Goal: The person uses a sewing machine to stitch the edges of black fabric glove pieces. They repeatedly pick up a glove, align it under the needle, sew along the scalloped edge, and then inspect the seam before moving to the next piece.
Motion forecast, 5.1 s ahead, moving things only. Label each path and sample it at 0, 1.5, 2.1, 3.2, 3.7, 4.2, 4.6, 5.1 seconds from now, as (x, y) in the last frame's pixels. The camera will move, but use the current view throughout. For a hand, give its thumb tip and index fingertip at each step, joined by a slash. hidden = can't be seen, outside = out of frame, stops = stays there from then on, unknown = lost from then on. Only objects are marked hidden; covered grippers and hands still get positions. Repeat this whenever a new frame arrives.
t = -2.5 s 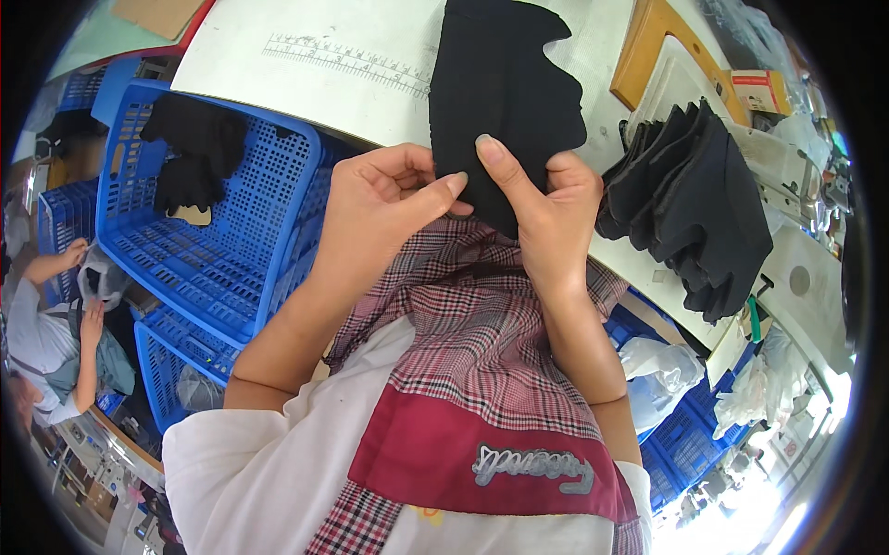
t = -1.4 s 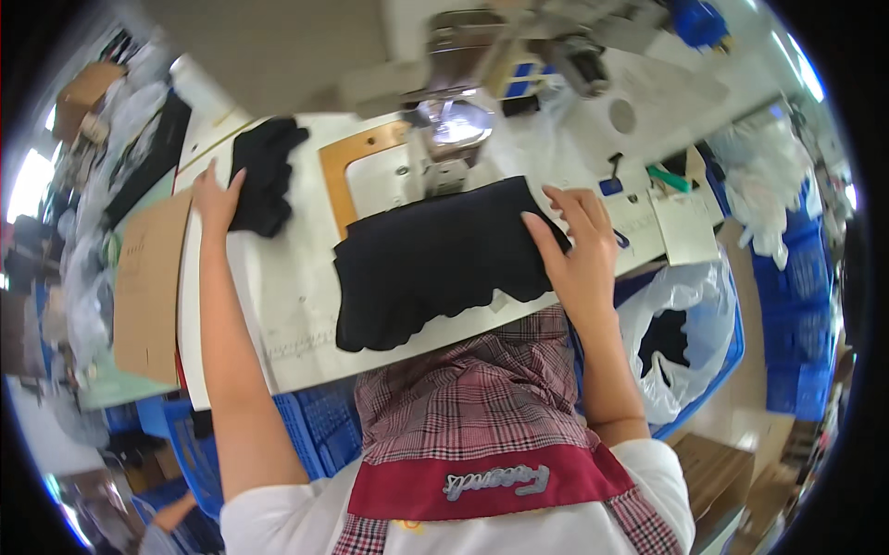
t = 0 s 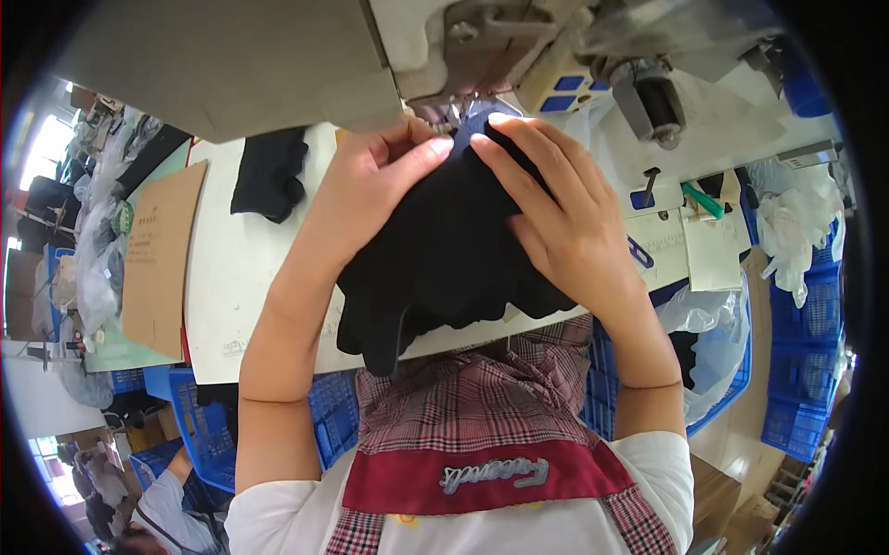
black scalloped fabric piece: (438, 229) (433, 226) (453, 233) (475, 173) (485, 138) (491, 118) (486, 111) (490, 120)
left hand: (445, 145)/(444, 153) (431, 149)/(434, 159) (432, 150)/(441, 145) (409, 174)/(439, 140) (415, 162)/(435, 127) (430, 147)/(435, 126) (418, 135)/(417, 122) (381, 131)/(394, 171)
right hand: (515, 219)/(487, 147) (503, 199)/(481, 150) (500, 216)/(479, 171) (518, 208)/(486, 162) (503, 188)/(482, 151) (498, 175)/(487, 145) (498, 154)/(494, 129) (498, 153)/(494, 132)

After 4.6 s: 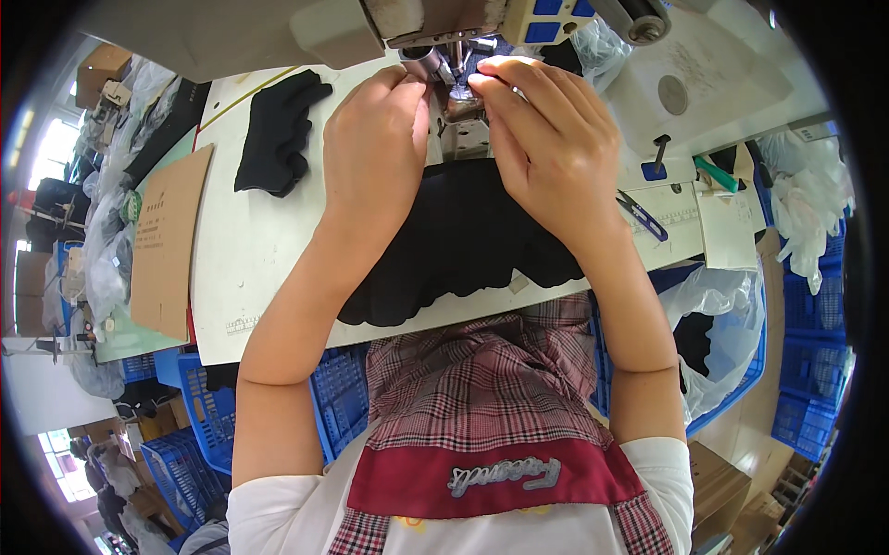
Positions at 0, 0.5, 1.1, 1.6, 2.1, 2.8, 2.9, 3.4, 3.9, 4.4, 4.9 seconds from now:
black scalloped fabric piece: (479, 62) (480, 65) (277, 94) (274, 130) stops
black scalloped fabric piece: (456, 239) (456, 239) (456, 239) (462, 204) (445, 197) (441, 189) (442, 189) (423, 191) (435, 182) (468, 179) (481, 148)
left hand: (418, 98)/(416, 87) (380, 97)/(397, 140) (250, 64)/(254, 65) (370, 126)/(363, 117) (433, 112)/(430, 136) (431, 100)/(436, 112) (434, 98)/(439, 110) (427, 114)/(430, 115) (428, 101)/(431, 108) (419, 122)/(423, 103) (403, 172)/(442, 128)
right hand: (499, 113)/(492, 87) (499, 112)/(493, 89) (536, 189)/(576, 163) (553, 141)/(554, 109) (551, 189)/(504, 132) (508, 143)/(481, 96) (508, 142)/(480, 96) (509, 156)/(478, 108) (507, 149)/(478, 103) (512, 160)/(481, 118) (537, 202)/(516, 143)

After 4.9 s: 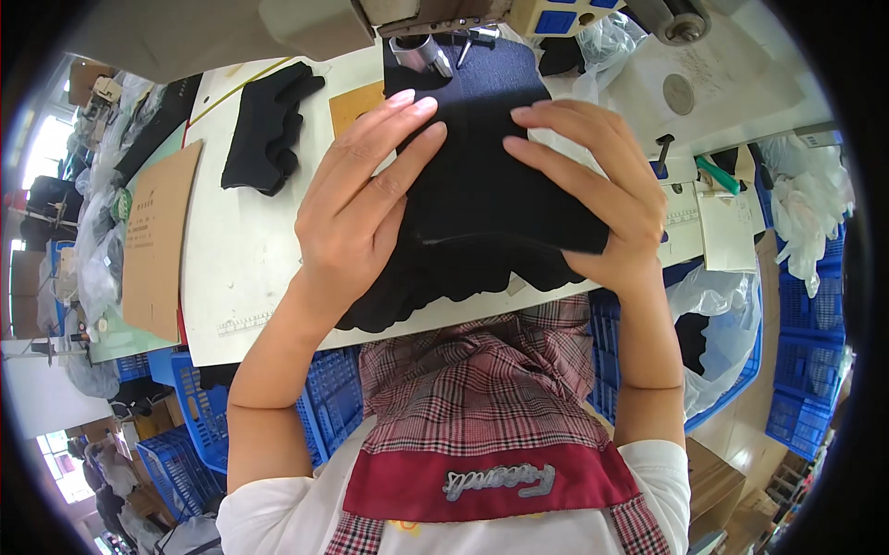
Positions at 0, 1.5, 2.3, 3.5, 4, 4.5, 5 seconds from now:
black scalloped fabric piece: (479, 146) (488, 69) (480, 56) (255, 212) (253, 213) (260, 129) (251, 127)
black scalloped fabric piece: hidden (455, 234) (455, 234) (455, 234) (455, 234) (455, 234) (496, 211)
left hand: (395, 170)/(437, 124) (417, 112)/(433, 83) (405, 91)/(411, 73) (258, 222)/(254, 206) (276, 220)/(279, 195) (229, 124)/(218, 122) (467, 178)/(475, 151)
right hand: (537, 203)/(517, 141) (505, 131)/(478, 95) (493, 95)/(482, 73) (459, 201)/(427, 154) (428, 219)/(402, 175) (575, 237)/(610, 208) (561, 194)/(587, 187)

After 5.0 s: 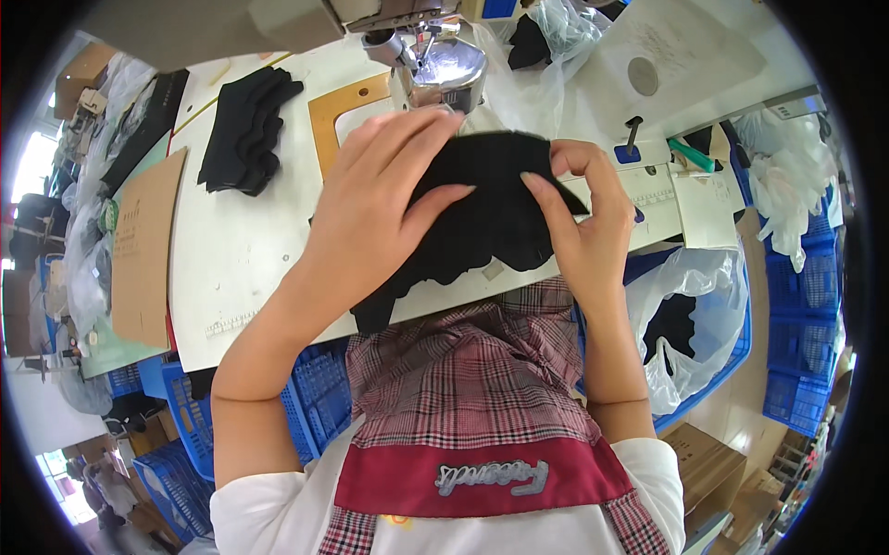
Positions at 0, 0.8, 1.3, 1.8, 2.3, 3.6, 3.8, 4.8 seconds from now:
black scalloped fabric piece: (472, 201) (420, 185) (413, 179) (398, 181) (412, 173) (442, 133) (436, 120) (452, 68)
left hand: (440, 166)/(447, 139) (409, 91)/(411, 114) (405, 85)/(404, 104) (387, 115)/(389, 108) (398, 103)/(404, 105) (372, 145)/(406, 103) (372, 135)/(406, 94) (389, 104)/(401, 78)
right hand: (532, 177)/(557, 169) (492, 143)/(447, 88) (474, 138)/(451, 90) (475, 141)/(447, 92) (479, 136)/(450, 88) (519, 190)/(477, 136) (506, 169)/(454, 113) (483, 128)/(435, 88)

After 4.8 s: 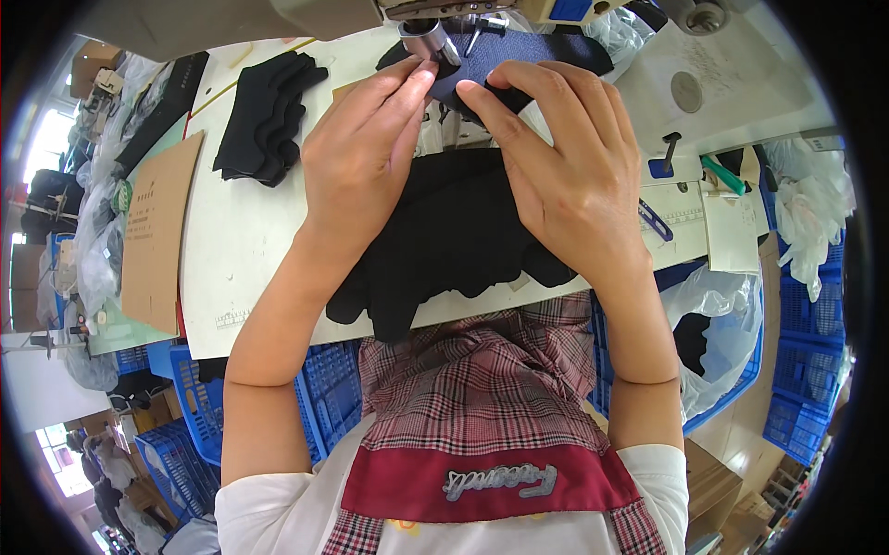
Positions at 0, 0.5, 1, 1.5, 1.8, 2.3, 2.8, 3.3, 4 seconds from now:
black scalloped fabric piece: (493, 67) (488, 48) (483, 45) (491, 44) (481, 42) (258, 86) (259, 116) stops
black scalloped fabric piece: (451, 229) (451, 229) (451, 229) (451, 229) (451, 229) (451, 229) (466, 216) (481, 234) (437, 175)
left hand: (420, 100)/(435, 73) (428, 93)/(427, 73) (414, 80)/(420, 66) (395, 119)/(395, 101) (388, 70)/(411, 103) (223, 76)/(222, 77) (415, 169)/(390, 132) (483, 185)/(463, 170) (438, 82)/(438, 99)
right hand: (521, 133)/(473, 87) (516, 119)/(493, 81) (525, 95)/(484, 60) (517, 111)/(501, 74) (514, 111)/(497, 72) (534, 190)/(570, 140) (531, 170)/(558, 129) (528, 170)/(541, 139) (515, 140)/(487, 86)

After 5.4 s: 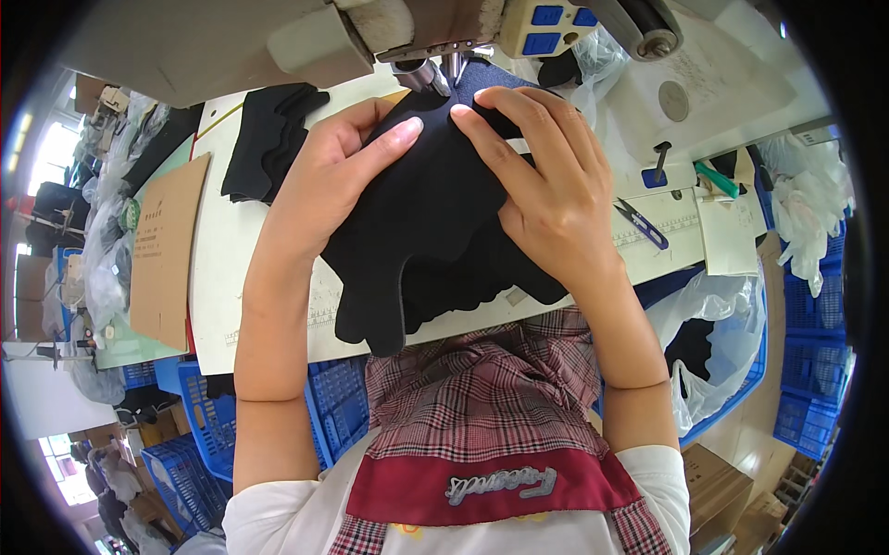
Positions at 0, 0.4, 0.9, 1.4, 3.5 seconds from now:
black scalloped fabric piece: (431, 201) (437, 189) (482, 188) (477, 162) (477, 71)
left hand: (417, 124)/(426, 123) (425, 119)/(435, 118) (388, 159)/(393, 128) (402, 184)/(437, 146) (408, 107)/(411, 95)
right hand: (501, 163)/(477, 115) (502, 180)/(476, 130) (510, 166)/(481, 128) (532, 222)/(516, 161) (506, 112)/(484, 88)

